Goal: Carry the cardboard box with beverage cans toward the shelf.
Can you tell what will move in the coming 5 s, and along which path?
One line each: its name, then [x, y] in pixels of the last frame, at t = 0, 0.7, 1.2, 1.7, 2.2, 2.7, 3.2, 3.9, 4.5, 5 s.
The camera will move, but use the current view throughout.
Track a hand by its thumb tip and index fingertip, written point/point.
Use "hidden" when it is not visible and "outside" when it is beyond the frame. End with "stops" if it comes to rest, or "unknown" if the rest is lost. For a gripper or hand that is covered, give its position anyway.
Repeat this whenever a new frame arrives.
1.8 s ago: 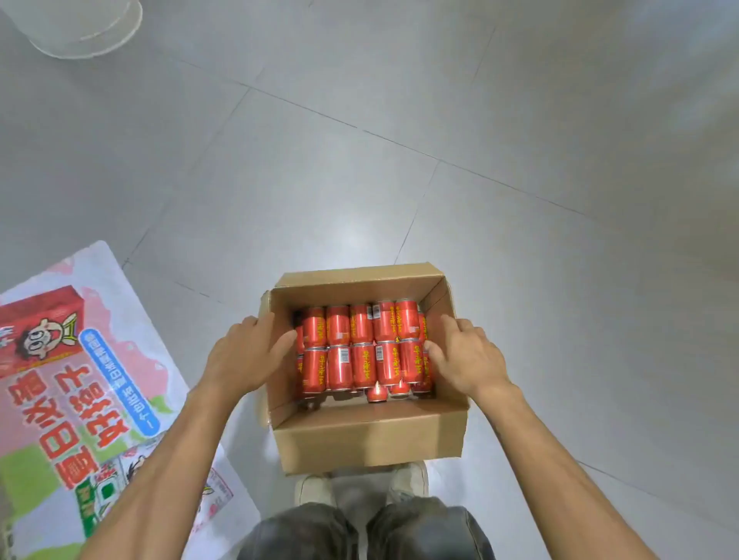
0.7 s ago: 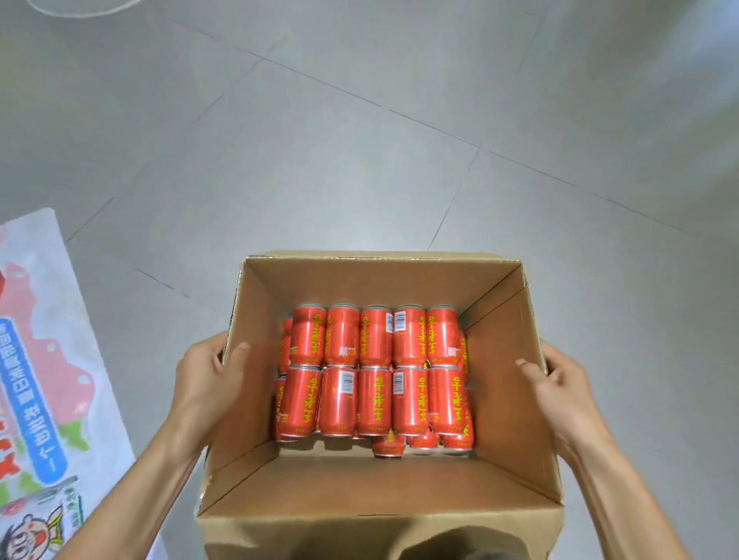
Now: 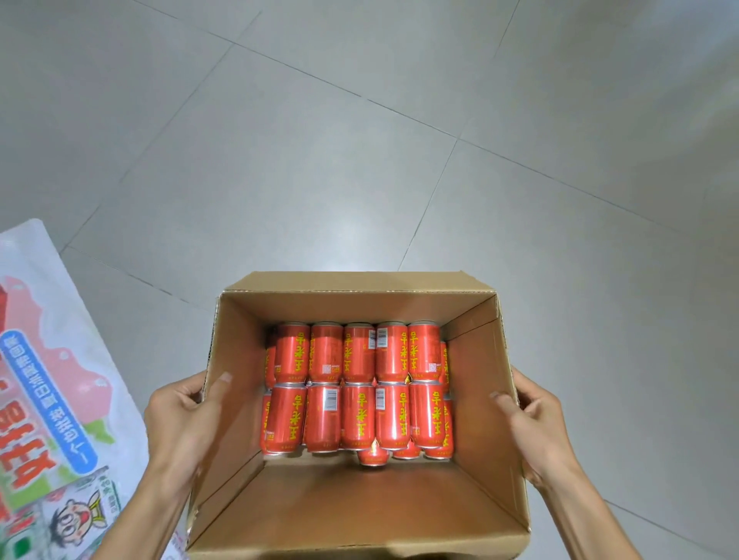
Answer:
open cardboard box: [359, 416] hidden hidden hidden outside outside outside outside outside outside

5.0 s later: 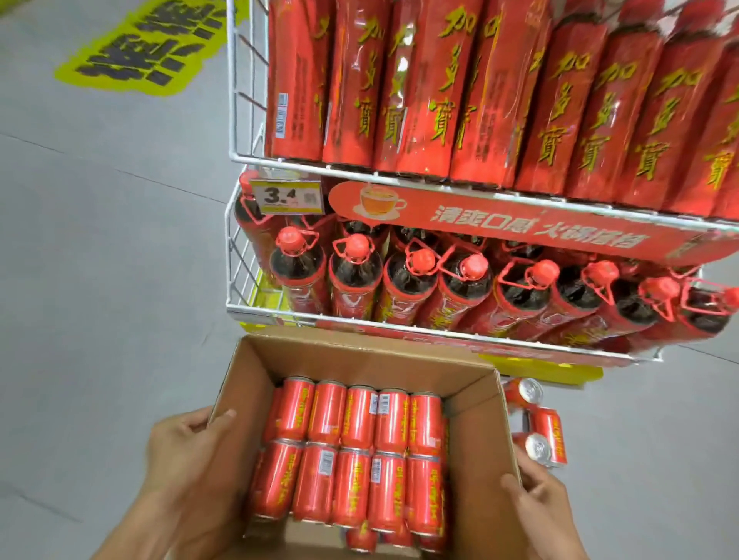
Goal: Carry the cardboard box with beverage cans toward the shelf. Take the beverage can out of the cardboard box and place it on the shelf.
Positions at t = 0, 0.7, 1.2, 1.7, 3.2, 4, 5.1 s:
open cardboard box: [358, 460] [377, 434] [375, 432] [371, 446] stops
red beverage can: [294, 409] [294, 409] [294, 409] [294, 409] [328, 356] hidden hidden
red beverage can: [426, 425] [426, 425] [426, 425] [426, 425] [439, 382] hidden hidden
left hand: [236, 415]/[238, 416] [264, 368]/[261, 372] [261, 365]/[258, 375] [292, 339]/[282, 329] [344, 356]/[324, 358] unknown
right hand: [503, 490]/[495, 444] [505, 425]/[493, 394] [501, 422]/[489, 389] [499, 381]/[508, 348] [427, 372]/[440, 374] unknown

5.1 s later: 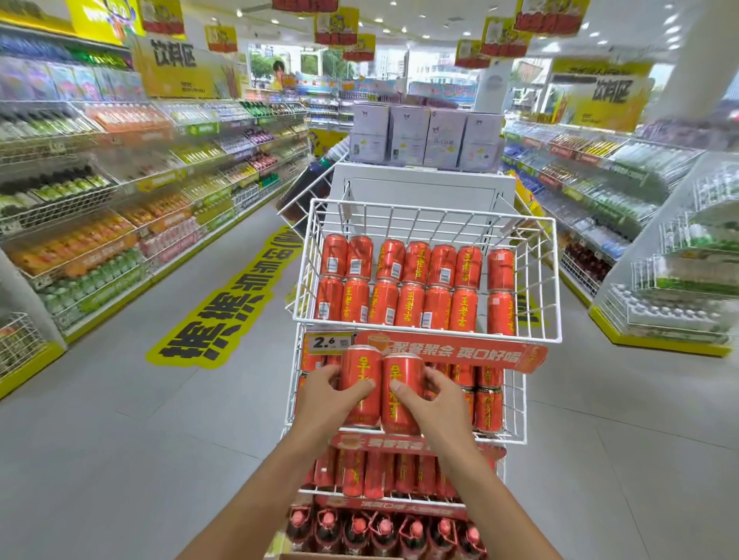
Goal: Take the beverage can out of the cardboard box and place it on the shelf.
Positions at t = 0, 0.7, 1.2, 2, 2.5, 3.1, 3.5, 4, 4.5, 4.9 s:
red beverage can: [361, 386] [390, 300] [385, 296] [380, 305] [377, 289] [371, 302] [372, 301] [371, 295] stops
red beverage can: [403, 393] [423, 303] [413, 296] [414, 305] [412, 296] [401, 298] stops
left hand: [375, 382]/[366, 379] [402, 295]/[391, 303] [400, 282]/[382, 298] [399, 308]/[383, 295] [391, 294]/[375, 280] [379, 274]/[365, 277] [378, 273]/[365, 285] [382, 289]/[365, 287] [392, 375]/[380, 354] [341, 518]/[325, 507]
right hand: [392, 374]/[419, 357] [415, 294]/[424, 298] [402, 284]/[413, 297] [407, 303]/[416, 290] [408, 299]/[411, 284] [403, 272]/[417, 298] [396, 280]/[414, 300] [398, 288]/[412, 281] [404, 375]/[415, 338] [376, 512]/[390, 471]

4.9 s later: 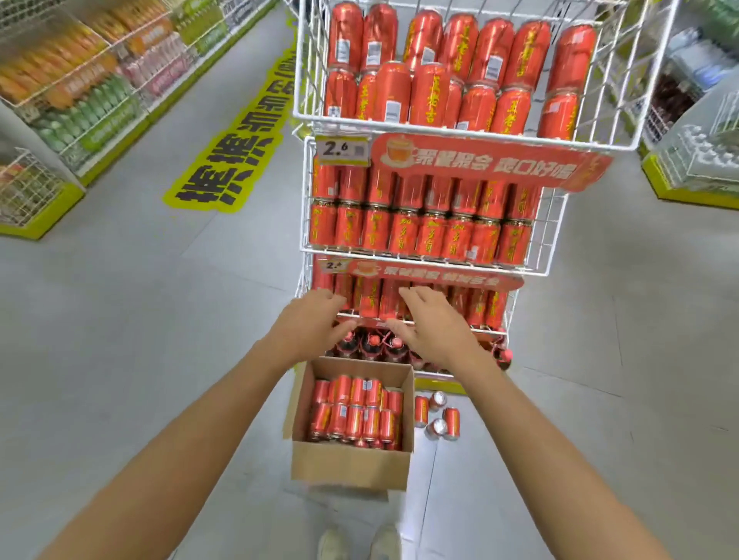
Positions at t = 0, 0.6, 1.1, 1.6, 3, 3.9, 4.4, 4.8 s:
red beverage can: [342, 388] [342, 388] [342, 388] [343, 389] [409, 89] [431, 22] [383, 28] [397, 41]
red beverage can: [373, 393] [373, 393] [373, 393] [370, 392] [449, 138] [470, 69] [456, 79] [446, 69]
left hand: [355, 320]/[340, 312] [349, 428]/[339, 426] [345, 395]/[337, 394] [350, 394]/[338, 387] [418, 146]/[403, 141] [425, 96]/[399, 72] [397, 83]/[370, 47] [411, 65]/[386, 29]
right hand: [390, 317]/[405, 287] [382, 431]/[391, 423] [370, 395]/[379, 394] [366, 394]/[380, 391] [431, 144]/[466, 131] [454, 95]/[487, 70] [454, 91]/[476, 56] [435, 59]/[460, 37]

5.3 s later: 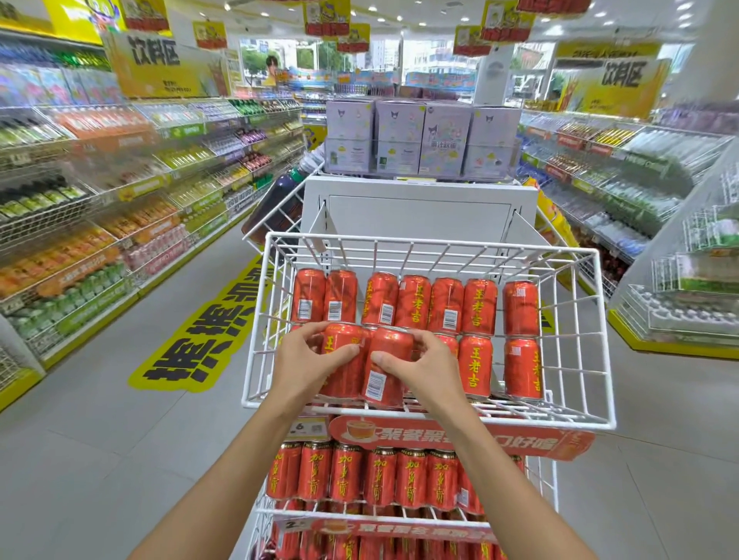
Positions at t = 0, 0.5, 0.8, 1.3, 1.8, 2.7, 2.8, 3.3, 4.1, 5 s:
red beverage can: [342, 360] [313, 358] stops
red beverage can: [388, 366] [367, 360] stops
left hand: [358, 350]/[341, 330] [332, 340]/[313, 335] [337, 344]/[316, 335] [335, 342]/[304, 333] [337, 342]/[313, 341] outside outside outside outside outside
right hand: [372, 358]/[399, 331] [348, 343]/[372, 334] [352, 342]/[383, 327] [354, 341]/[387, 331] [365, 342]/[394, 329] outside outside outside outside outside

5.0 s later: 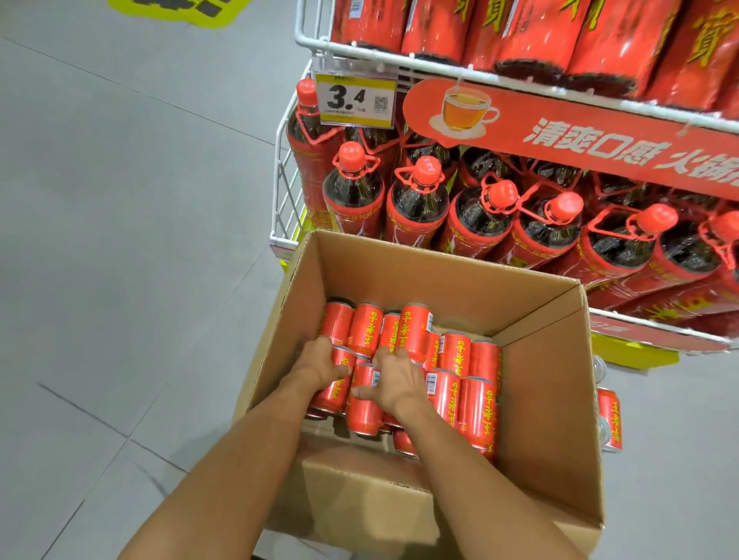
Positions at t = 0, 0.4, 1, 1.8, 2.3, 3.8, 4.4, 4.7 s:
red beverage can: [365, 398] [383, 419] [396, 442] hidden hidden hidden hidden hidden
right hand: [353, 392]/[379, 364] [357, 390]/[378, 367] [355, 396]/[376, 380] unknown

